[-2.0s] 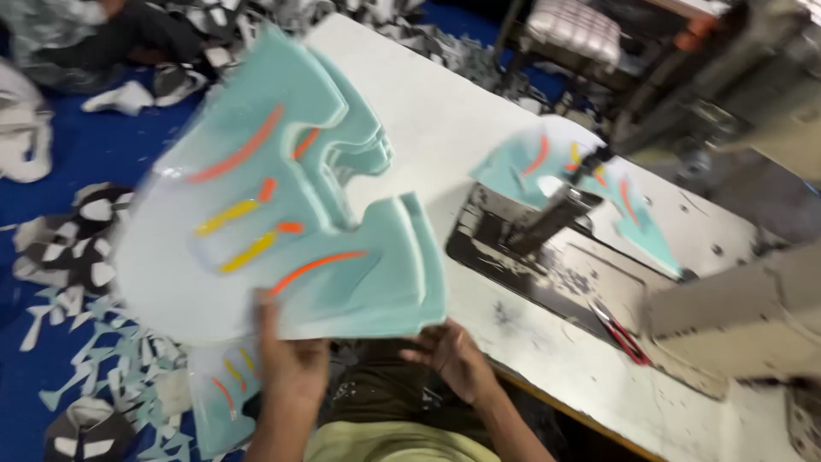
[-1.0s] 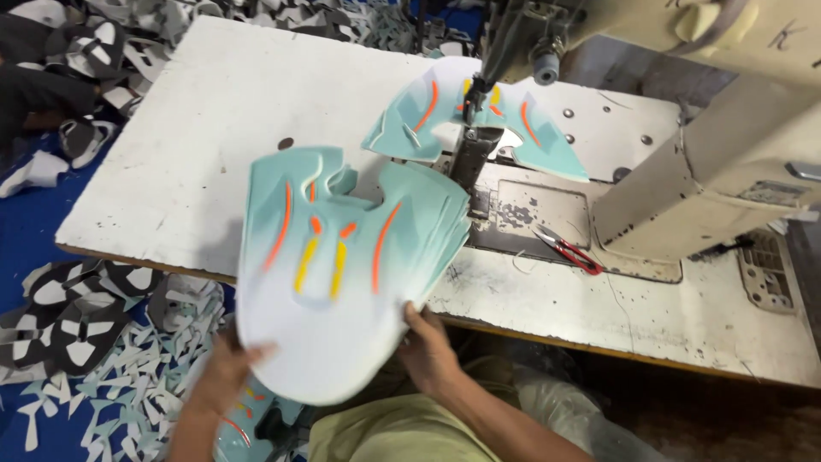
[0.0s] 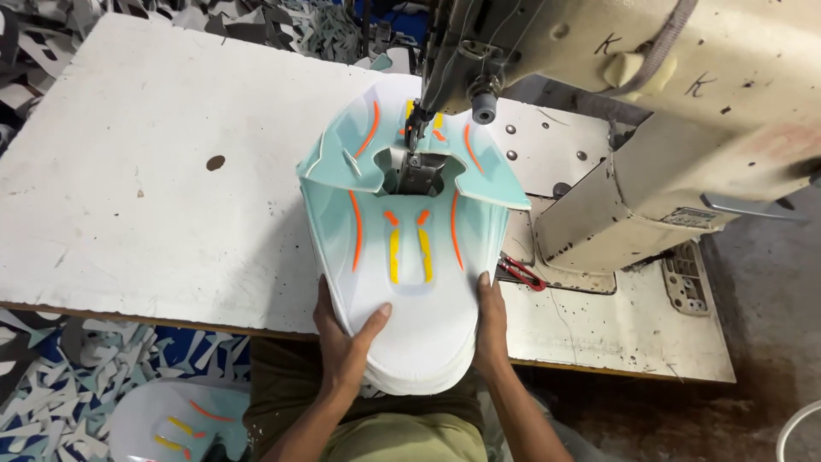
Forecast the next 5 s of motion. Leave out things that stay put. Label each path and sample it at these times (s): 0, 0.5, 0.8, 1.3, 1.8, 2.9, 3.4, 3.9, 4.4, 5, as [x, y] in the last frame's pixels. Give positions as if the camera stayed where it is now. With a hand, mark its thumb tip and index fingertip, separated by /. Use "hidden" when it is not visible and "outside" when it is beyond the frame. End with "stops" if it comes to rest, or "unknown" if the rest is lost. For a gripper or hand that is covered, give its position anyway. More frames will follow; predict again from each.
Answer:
teal and white shoe upper: [413, 131] [413, 131] [413, 131] [413, 131] [413, 131] [413, 131] [390, 93] outside outside hidden
teal and white shoe upper: hidden [407, 259] [414, 306] [416, 218] [404, 215] [424, 162] [421, 158] [421, 158] [421, 158] [414, 183]
red-handled thread snips: [520, 271] [520, 271] [520, 271] [520, 271] [520, 271] [520, 271] [542, 272] hidden hidden [512, 190]
left hand: [389, 310]/[350, 267] [369, 281]/[312, 238] [367, 330]/[325, 266] [366, 192]/[357, 157] [361, 186]/[354, 160] [365, 139]/[334, 107] [330, 115]/[331, 111] [334, 21]/[353, 35] [325, 10]/[305, 2] [379, 220]/[367, 182]
right hand: [487, 278]/[471, 271] [445, 293]/[489, 253] [474, 298]/[506, 268] [473, 221]/[500, 188] [460, 208]/[478, 181] [506, 267]/[533, 244] [551, 277]/[546, 273] [468, 112]/[474, 110] [473, 105]/[479, 104] [472, 192]/[465, 172]

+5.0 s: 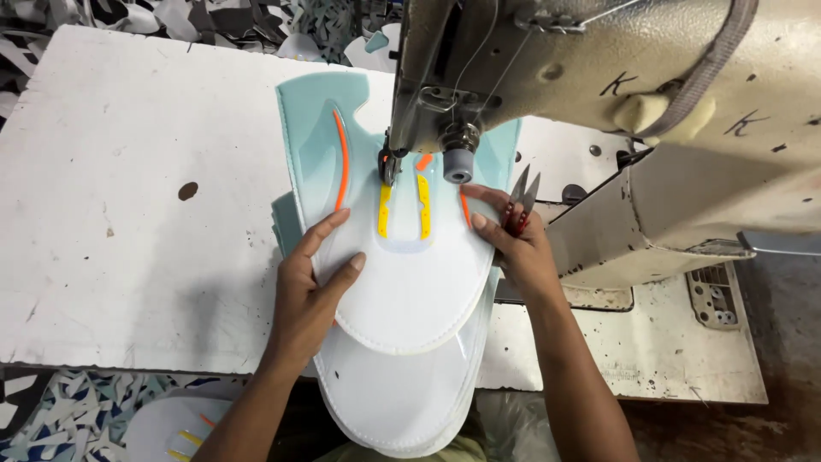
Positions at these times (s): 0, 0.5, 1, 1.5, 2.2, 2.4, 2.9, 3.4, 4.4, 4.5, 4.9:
teal and white shoe upper: [403, 212] [402, 194] [403, 175] [412, 181] [427, 168] [424, 179] [399, 209] [395, 196] [404, 147] stops
teal and white shoe upper: hidden hidden hidden hidden hidden hidden hidden hidden [400, 299] [400, 297] [426, 395]
red-handled thread snips: [520, 208] [512, 179] [510, 168] [450, 273] [572, 217] [517, 129] [517, 208] [514, 219] [499, 320] [499, 317] [530, 390]
left hand: [364, 259]/[350, 210] [364, 239]/[346, 192] [361, 208]/[345, 162] [318, 172]/[274, 130] [376, 205]/[367, 164] [362, 193]/[364, 155] [325, 250]/[291, 180] [314, 229]/[304, 174] [355, 334]/[297, 281] [355, 331]/[292, 280] [351, 457]/[328, 394]
right hand: [473, 214]/[465, 185] [466, 189]/[464, 171] [468, 175]/[469, 165] [427, 268]/[435, 226] [541, 196]/[534, 187] [491, 131]/[501, 121] [480, 217]/[479, 206] [480, 218]/[479, 205] [471, 319]/[496, 288] [463, 320]/[496, 286] [498, 385]/[534, 332]

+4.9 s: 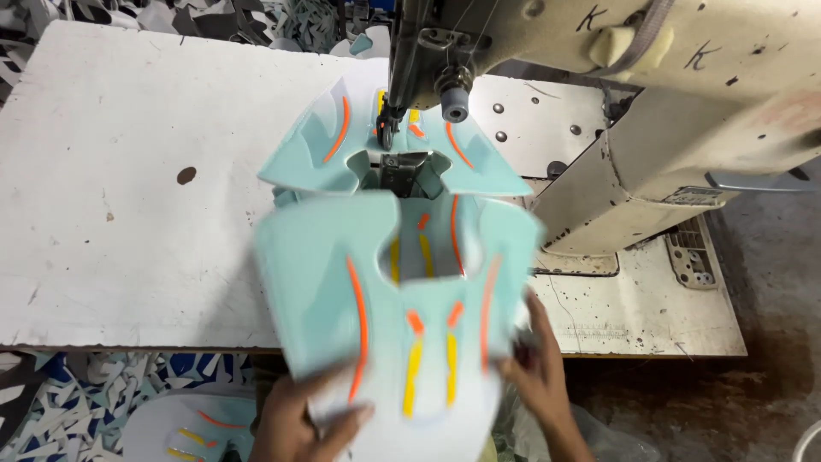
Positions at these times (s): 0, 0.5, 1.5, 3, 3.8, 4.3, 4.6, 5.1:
teal and white shoe upper: [426, 359] [398, 232] [407, 169] [405, 163] [397, 138] [401, 125] [403, 134] [410, 123]
red-handled thread snips: [523, 349] [501, 251] [511, 164] [544, 167] [493, 140] [493, 147] [444, 229] [463, 164]
left hand: [357, 412]/[334, 351] [350, 212]/[334, 177] [285, 131]/[253, 106] [250, 98]/[201, 76] [367, 165]/[349, 128] [365, 145]/[349, 101] [357, 135]/[351, 82] [374, 181]/[351, 148]
right hand: [493, 349]/[524, 300] [459, 242]/[504, 196] [467, 161]/[489, 132] [502, 163]/[518, 146] [453, 147]/[457, 130] [455, 153]/[454, 136] [413, 218]/[414, 185] [407, 269]/[392, 242]

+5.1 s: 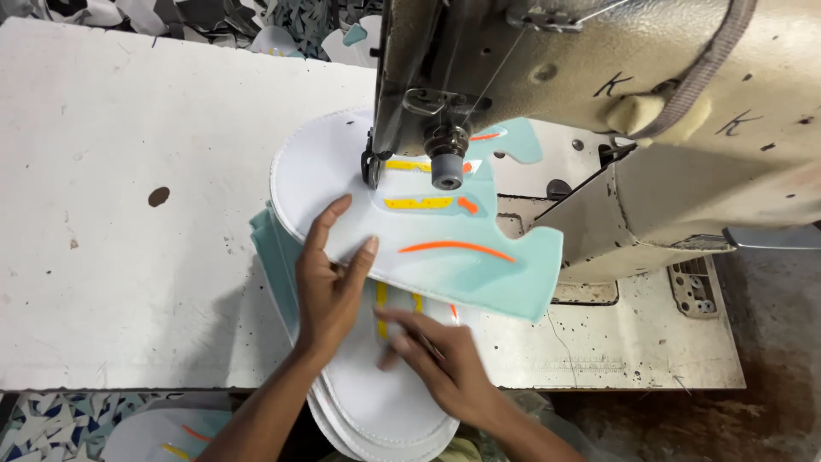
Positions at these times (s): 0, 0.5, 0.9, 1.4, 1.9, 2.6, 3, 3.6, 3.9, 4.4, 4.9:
teal and white shoe upper: [413, 193] [415, 191] [395, 220] [388, 210] [392, 167] [379, 115] [379, 115] [379, 115] [379, 115] [379, 115] [347, 23]
teal and white shoe upper: hidden hidden hidden hidden hidden [416, 328] [428, 318] [398, 274] [398, 249] [402, 228] [405, 214]
red-handled thread snips: [472, 214] [493, 144] [515, 231] [507, 241] [523, 190] [520, 329] [552, 362] [514, 302] [511, 275] [515, 241] [503, 178]
left hand: [373, 239]/[348, 197] [349, 199]/[351, 153] [323, 190]/[302, 134] [309, 238]/[296, 189] [300, 200]/[279, 162] [355, 346]/[306, 293] [346, 315]/[342, 286] [345, 238]/[339, 207] [347, 218]/[339, 185] [254, 159]/[233, 135] [295, 65]/[314, 63]
right hand: [409, 334]/[393, 300] [476, 148]/[488, 122] [477, 241]/[483, 229] [470, 240]/[475, 226] [492, 192]/[491, 183] [481, 333]/[511, 309] [501, 334]/[595, 310] [463, 302]/[492, 256] [464, 275]/[491, 233] [471, 242]/[492, 202] [499, 200]/[511, 163]

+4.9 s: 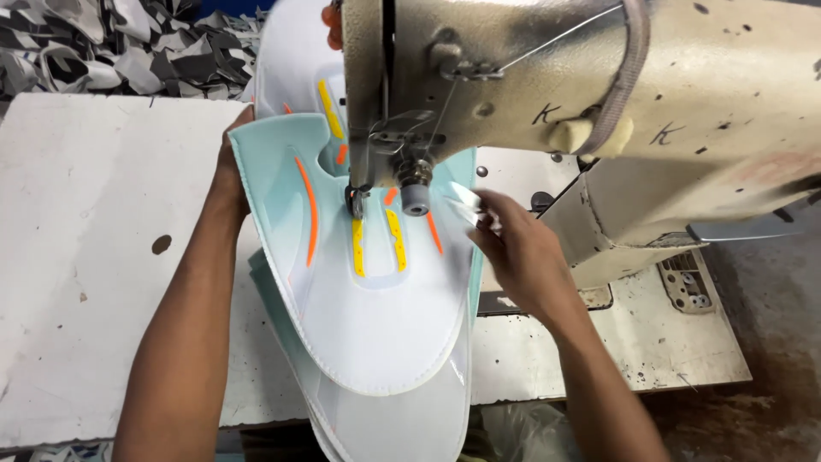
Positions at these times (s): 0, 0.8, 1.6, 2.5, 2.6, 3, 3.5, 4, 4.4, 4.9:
teal and white shoe upper: [312, 80] [304, 107] hidden hidden hidden hidden hidden hidden hidden hidden
teal and white shoe upper: [377, 250] [377, 250] [371, 251] [383, 236] [388, 241] [392, 248] [398, 236] [378, 275] [368, 262] [371, 225]
red-handled thread snips: [475, 209] [522, 222] [478, 232] [459, 302] [446, 320] [462, 254] [481, 178] [503, 292] [490, 279] [504, 225]
left hand: [268, 119]/[286, 115] [203, 161]/[150, 152] [342, 290]/[323, 246] [340, 224]/[299, 149] [319, 230]/[227, 167] [368, 288]/[343, 249] [348, 255]/[341, 216] [315, 280]/[275, 226] [309, 287]/[289, 241] [264, 246]/[245, 217]
right hand: [473, 231]/[481, 194] [481, 224]/[502, 190] [438, 247]/[436, 218] [424, 302]/[420, 271] [415, 315]/[415, 280] [420, 373]/[401, 359] [464, 174]/[486, 174] [465, 301]/[466, 283] [453, 283]/[455, 264] [472, 232]/[470, 221]

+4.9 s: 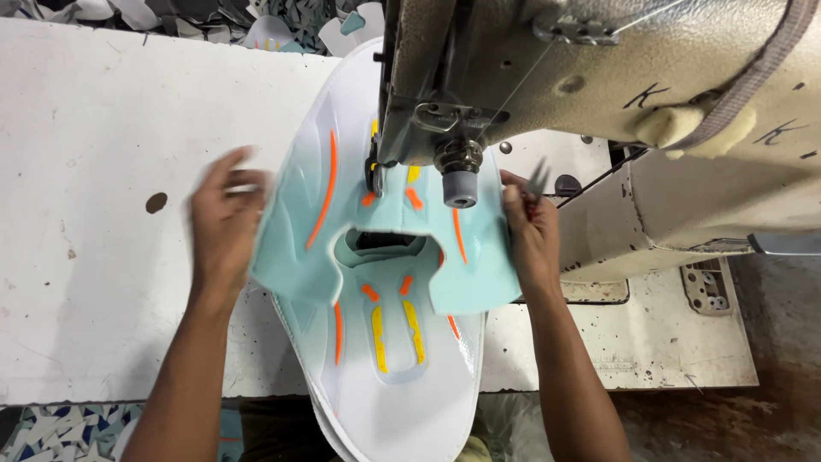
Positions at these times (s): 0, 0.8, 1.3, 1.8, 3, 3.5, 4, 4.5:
teal and white shoe upper: [394, 173] [367, 86] [367, 86] [367, 86] outside outside hidden hidden
teal and white shoe upper: hidden [404, 375] [398, 282] [400, 245] [405, 199] [405, 199] [407, 223] [400, 203]
red-handled thread snips: [534, 189] [526, 358] [523, 294] [527, 248] [476, 130] [508, 176] [538, 222] [521, 196]
left hand: [272, 191]/[253, 158] [331, 403]/[265, 361] [344, 232]/[327, 192] [344, 204]/[327, 167] [279, 34]/[299, 14] [314, 32]/[278, 3] [374, 278]/[360, 225] [370, 247]/[349, 200]
right hand: [498, 194]/[496, 182] [480, 364]/[523, 313] [470, 290]/[508, 239] [475, 248]/[502, 206] [479, 125]/[486, 99] [428, 138]/[431, 124] [504, 233]/[490, 198] [475, 208]/[473, 180]

